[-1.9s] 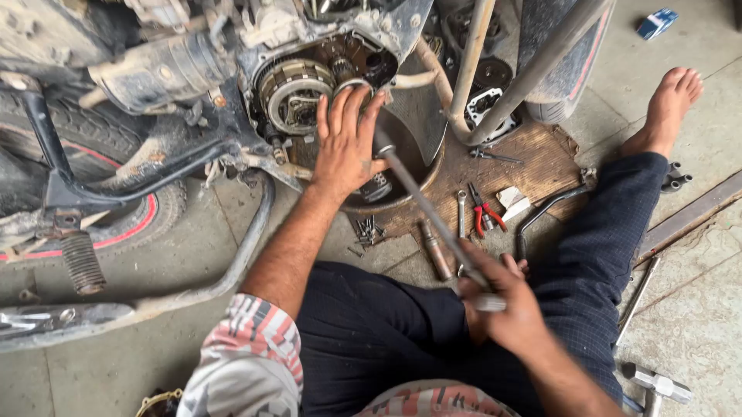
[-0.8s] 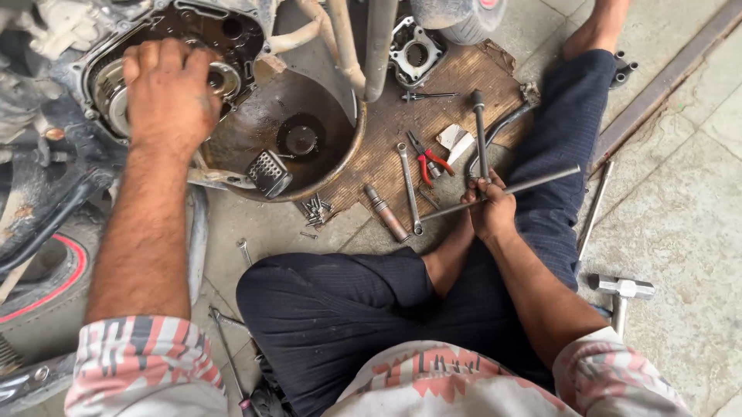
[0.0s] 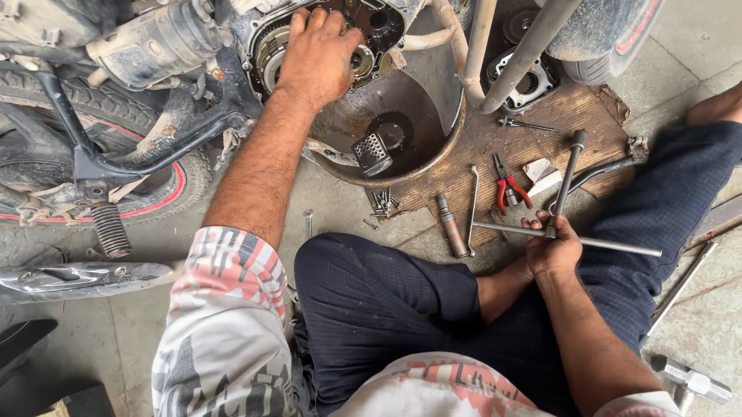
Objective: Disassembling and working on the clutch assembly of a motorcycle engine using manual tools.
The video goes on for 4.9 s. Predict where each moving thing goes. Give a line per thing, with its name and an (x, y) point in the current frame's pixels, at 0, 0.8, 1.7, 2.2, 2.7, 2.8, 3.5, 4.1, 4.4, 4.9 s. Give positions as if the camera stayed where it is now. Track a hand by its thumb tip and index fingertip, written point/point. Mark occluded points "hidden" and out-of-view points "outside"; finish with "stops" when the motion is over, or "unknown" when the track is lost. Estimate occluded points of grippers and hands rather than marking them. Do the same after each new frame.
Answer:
silver T-handle socket wrench: (563, 192) (558, 189) (553, 219) (550, 212) (577, 185) (581, 186) (570, 181) (573, 180) (568, 183) (566, 183)
round metal oil filter rotor: (358, 61) hidden (159, 266) (199, 373) (221, 344) stops
dark grey rag: (301, 365) (301, 365) (301, 365) (301, 365) (301, 365) (301, 365) (304, 352) (293, 332) stops
left hand: (348, 73)/(355, 38) (355, 42)/(350, 36) (167, 265)/(154, 262) (196, 378)/(195, 376) (225, 277)/(207, 267) (244, 258)/(227, 245) (322, 344)/(315, 321) (309, 199)/(296, 176) (433, 36)/(418, 43) (367, 18)/(343, 68)
right hand: (561, 216)/(553, 212) (553, 216)/(545, 211) (564, 206)/(555, 201) (572, 198)/(559, 194) (584, 212)/(570, 210) (584, 213)/(571, 210) (576, 209)/(560, 207) (583, 209)/(567, 210) (578, 207)/(565, 212) (572, 209)/(557, 209)

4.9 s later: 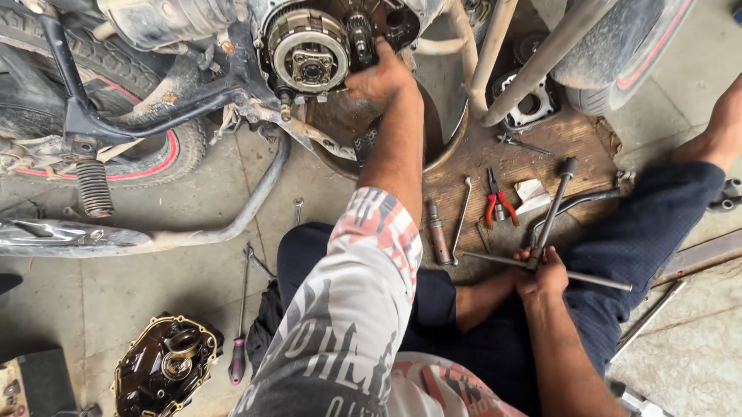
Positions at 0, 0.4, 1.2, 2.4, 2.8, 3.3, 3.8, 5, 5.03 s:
silver T-handle socket wrench: (551, 220) (553, 216) (550, 246) (618, 204) (601, 195) (585, 182) (581, 187) (575, 157) (565, 162)
small dark metal gear: hidden (483, 157) (155, 352) (169, 336) stops
dark grey rag: (267, 324) (267, 324) (267, 324) (272, 346) (268, 318) stops
left hand: (383, 33)/(353, 76) (507, 171)/(471, 130) (185, 352)/(139, 347) (288, 290)/(280, 274) (288, 296)/(282, 273) (544, 236)/(583, 255) (298, 329)/(289, 284) (322, 315)/(310, 288) (323, 314)/(311, 287)
right hand: (552, 245)/(539, 244) (555, 243)/(542, 242) (568, 230)/(556, 224) (622, 235)/(597, 224) (604, 216)/(589, 215) (576, 204)/(564, 205) (575, 205)/(561, 206) (602, 167)/(599, 154) (601, 154)/(592, 141)

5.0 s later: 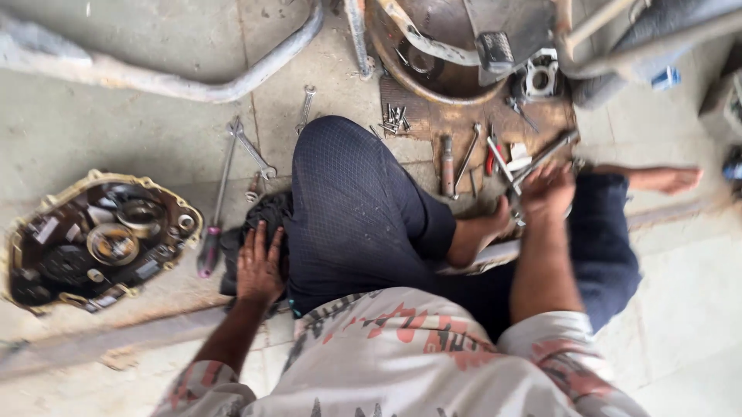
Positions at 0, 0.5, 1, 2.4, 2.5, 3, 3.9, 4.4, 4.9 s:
silver T-handle socket wrench: (533, 166) (564, 149) stops
dark grey rag: (257, 240) (257, 240) hidden (420, 174) (350, 144) (319, 190) (265, 268) hidden hidden
left hand: (284, 260)/(279, 227) (285, 244)/(284, 213) (252, 245)/(244, 227) (414, 146)/(386, 112) (287, 131)/(274, 120) unknown

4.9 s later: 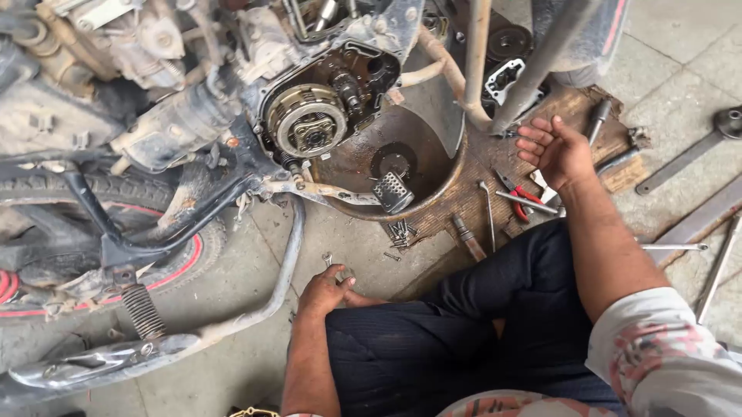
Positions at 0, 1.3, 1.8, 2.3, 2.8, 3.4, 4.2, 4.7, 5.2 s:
blue T-handle socket wrench: hidden hidden outside (403, 20) (524, 295) (388, 244) (389, 228) (363, 242) (388, 239)
left hand: (354, 279)/(342, 267) (355, 271)/(348, 259) (353, 270)/(345, 257) (354, 270)/(346, 257) (413, 335)/(430, 341) (364, 180)/(361, 159) (379, 254)/(322, 199) (426, 362)/(375, 276) (422, 305)/(432, 293)
right hand: (557, 116)/(534, 121) outside outside (432, 68)/(419, 7) (659, 305)/(527, 332) (405, 309)/(387, 273) (412, 291)/(411, 262) (402, 287)/(411, 233) outside

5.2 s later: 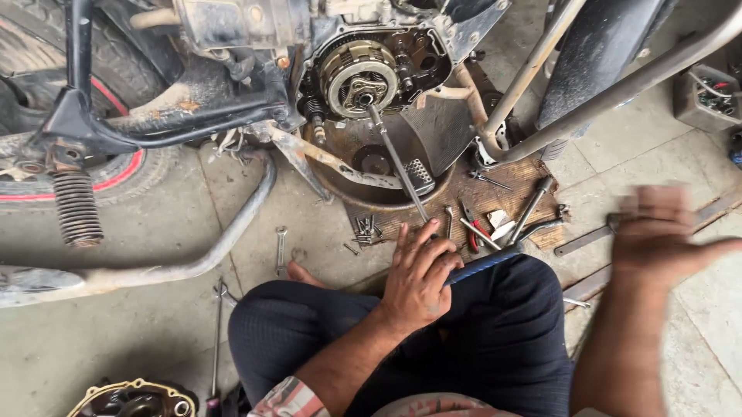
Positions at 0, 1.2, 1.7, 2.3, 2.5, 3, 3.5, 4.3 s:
blue T-handle socket wrench: (422, 212) (416, 208) (432, 203) (434, 187) (438, 184) (426, 193) (430, 196) (430, 204)
left hand: (440, 278)/(456, 266) (449, 216)/(427, 215) (467, 192)/(439, 188) (464, 163)/(437, 169) (465, 172)/(437, 171) (472, 266)/(459, 226) (469, 252)/(471, 253) (492, 238)/(455, 240)
right hand: outside/(677, 188) (425, 271)/(418, 252) (445, 274)/(444, 249) (444, 247)/(434, 221) (463, 238)/(441, 217) (427, 272)/(472, 177) outside/(680, 170) (273, 384)/(301, 327)

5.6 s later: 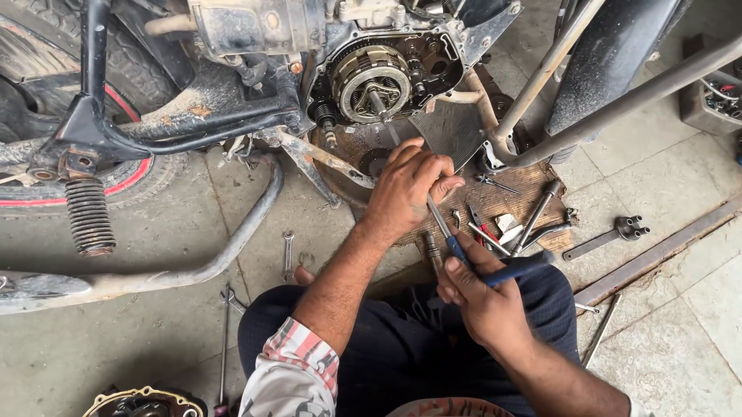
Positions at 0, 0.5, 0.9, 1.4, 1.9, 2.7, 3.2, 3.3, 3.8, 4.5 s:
blue T-handle socket wrench: (429, 203) (417, 202) (418, 204) (390, 197) (399, 202) (415, 220) (413, 223) (413, 221) (403, 211) (401, 212)
left hand: (462, 184)/(446, 172) (406, 240)/(432, 195) (462, 276)/(456, 258) (482, 282)/(471, 271) (461, 239)/(417, 223) (444, 201)/(433, 187) (440, 199)/(429, 183) (441, 199)/(430, 184) (423, 217)/(401, 177) (432, 253)/(435, 278)
right hand: (447, 262)/(438, 226) (419, 267)/(433, 215) (440, 284)/(486, 188) (457, 285)/(449, 189) (464, 312)/(433, 294) (431, 281)/(430, 242) (426, 278)/(424, 240) (427, 276)/(425, 240) (409, 275)/(425, 223) (484, 256)/(487, 233)

